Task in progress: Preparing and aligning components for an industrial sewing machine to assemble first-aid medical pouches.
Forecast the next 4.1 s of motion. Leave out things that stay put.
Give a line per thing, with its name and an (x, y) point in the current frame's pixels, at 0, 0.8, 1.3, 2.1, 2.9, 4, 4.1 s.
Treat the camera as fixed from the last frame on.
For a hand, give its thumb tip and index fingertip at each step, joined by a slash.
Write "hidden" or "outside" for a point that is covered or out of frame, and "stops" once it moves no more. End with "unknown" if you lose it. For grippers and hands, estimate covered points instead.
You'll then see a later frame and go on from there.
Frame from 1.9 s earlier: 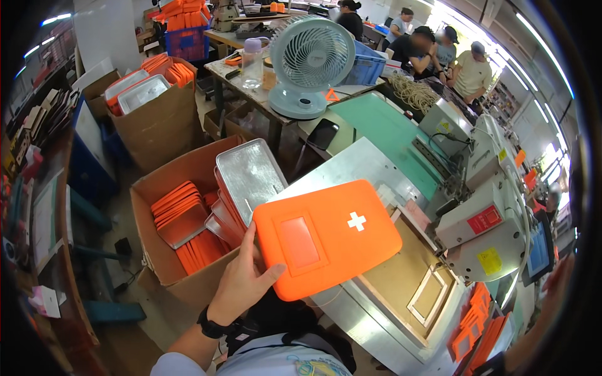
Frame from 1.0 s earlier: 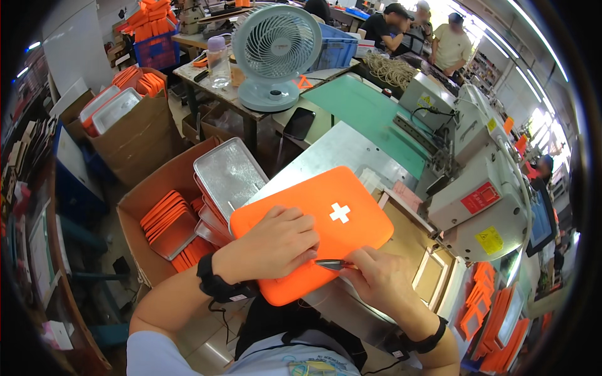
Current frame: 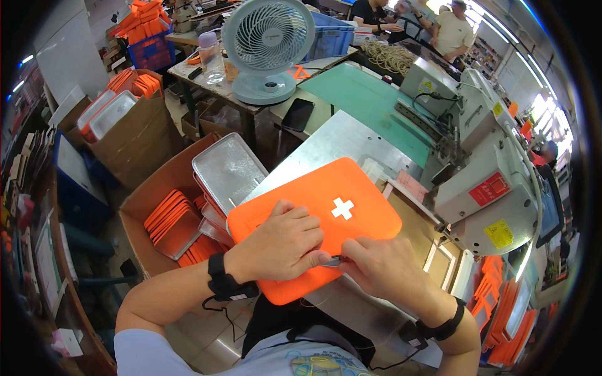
metal thread snips: (340, 260) (337, 262) (339, 262) (336, 263) hidden (328, 266) (328, 266)
right hand: (344, 266)/(356, 259) (347, 266)/(355, 262) (349, 266)/(353, 260) (346, 268)/(355, 264) (332, 266)/(350, 258) (328, 270)/(347, 259) (328, 271)/(347, 260)

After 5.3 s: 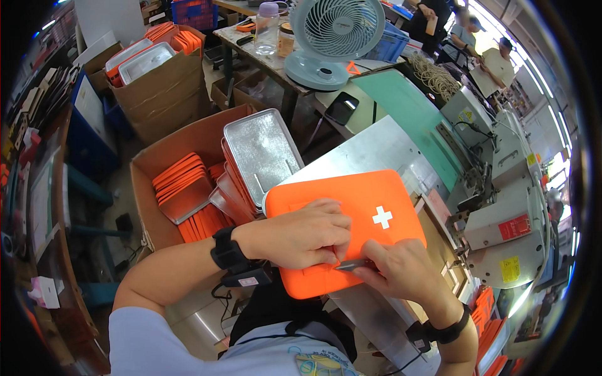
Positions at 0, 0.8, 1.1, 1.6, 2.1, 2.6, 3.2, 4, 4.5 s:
orange first-aid pouch shell with white cross and silver lining: (345, 231) (344, 232) (345, 232) (344, 232) (343, 233) (346, 233) (346, 244) (367, 239) (365, 236)
metal thread snips: (356, 265) (353, 267) (350, 266) (350, 268) (345, 270) (332, 282) (363, 310) (367, 312) (376, 307)
left hand: (331, 260)/(331, 258) (328, 261)/(326, 258) (332, 261)/(328, 257) (331, 260)/(326, 256) (330, 257)/(328, 255) (334, 233)/(349, 226) (301, 321)/(321, 260) (348, 320)/(362, 261) (350, 319)/(370, 266)
right hand: (357, 271)/(376, 262) (353, 273)/(371, 263) (348, 273)/(368, 264) (348, 274)/(367, 265) (342, 276)/(359, 266) (323, 292)/(344, 278) (351, 306)/(362, 300) (369, 309)/(373, 291) (381, 307)/(383, 283)

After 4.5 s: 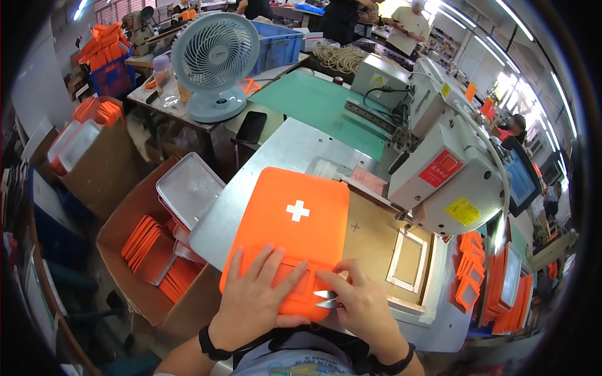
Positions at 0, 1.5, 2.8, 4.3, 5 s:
metal thread snips: (332, 300) (351, 298) (346, 278) (357, 279) (323, 283)
right hand: (340, 297)/(326, 276) (349, 294)/(334, 283) (333, 289)/(331, 279) (339, 287)/(342, 275) (325, 287)/(321, 275)

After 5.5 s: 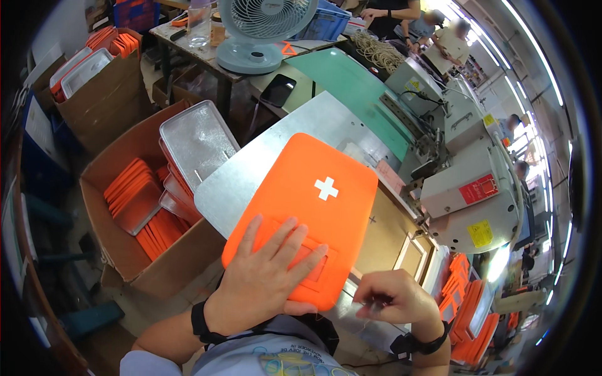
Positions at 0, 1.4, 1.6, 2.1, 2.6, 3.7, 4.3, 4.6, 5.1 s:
orange first-aid pouch shell with white cross and silver lining: (305, 221) (314, 218) (314, 224) (310, 220) (309, 217) (310, 217) (309, 222) (304, 228) (315, 228)
metal thread snips: (375, 303) (329, 292) (356, 286) (333, 309) (333, 320) (339, 291) (382, 279) (354, 283) (332, 295)
left hand: (318, 306)/(320, 251) (310, 279)/(301, 279) (208, 211)/(209, 219) (288, 311)/(296, 257) (289, 306)/(300, 258) (289, 306)/(302, 259) (296, 288)/(307, 252) (309, 271)/(331, 256) (300, 284)/(307, 285)
right hand: (359, 314)/(360, 295) (330, 301)/(342, 294) (352, 298)/(364, 286) (332, 306)/(332, 292) (343, 313)/(329, 302) (331, 294)/(338, 288) (359, 279)/(362, 281) (346, 289)/(346, 275) (332, 296)/(328, 283)

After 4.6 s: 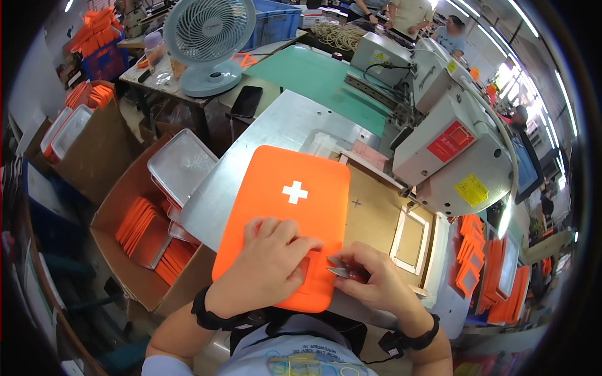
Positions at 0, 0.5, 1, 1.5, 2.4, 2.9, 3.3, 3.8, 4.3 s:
orange first-aid pouch shell with white cross and silver lining: (284, 227) (289, 224) (290, 223) (287, 222) (285, 223) (286, 222) (283, 227) (283, 225) (264, 209)
metal thread snips: (346, 271) (326, 286) (335, 278) (336, 261) (315, 257) (341, 260) (366, 253) (361, 276) (293, 242)
left hand: (297, 267)/(314, 248) (288, 281)/(293, 280) (289, 284)/(290, 283) (291, 282)/(293, 282) (293, 280)/(295, 278) (297, 274)/(302, 271) (297, 278)/(302, 258) (280, 293)/(296, 255) (195, 246)/(194, 220)
right hand: (340, 278)/(337, 264) (327, 288)/(318, 275) (326, 275)/(333, 267) (327, 265)/(329, 254) (322, 267)/(324, 256) (328, 264)/(330, 255) (355, 271)/(362, 246) (349, 293)/(357, 261) (293, 256)/(298, 230)

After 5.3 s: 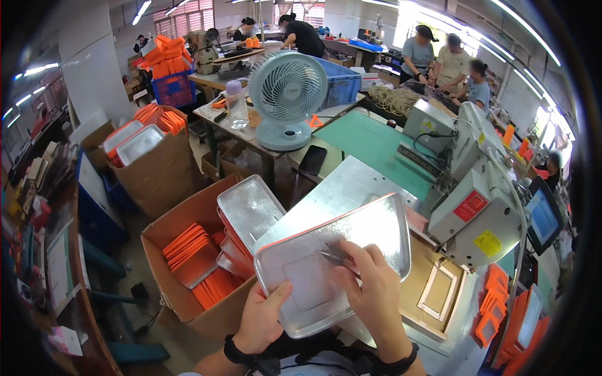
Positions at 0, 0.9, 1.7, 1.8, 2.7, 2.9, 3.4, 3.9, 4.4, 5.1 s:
orange first-aid pouch shell with white cross and silver lining: (336, 263) (336, 264) (339, 264) (337, 265) (339, 265) (342, 265) (342, 265) (348, 267) (349, 265) (349, 259)
metal thread snips: (342, 259) (340, 257) (330, 260) (327, 262) (329, 269) (325, 266) (331, 267) (319, 273) (334, 300) (326, 258)
left hand: (287, 284)/(290, 271) (288, 286)/(289, 271) (291, 289)/(293, 275) (292, 290)/(294, 276) (295, 285)/(299, 271) (298, 286)/(300, 270) (299, 286)/(301, 271) (306, 288)/(309, 274) (307, 287)/(311, 274) (300, 277)/(306, 261)
right hand: (336, 270)/(346, 252) (339, 268)/(343, 248) (330, 262)/(333, 252) (330, 262)/(333, 253) (325, 280)/(334, 258) (323, 277)/(329, 259) (325, 274)/(334, 256) (315, 279)/(317, 264) (310, 307)/(317, 299) (325, 270)/(336, 253)

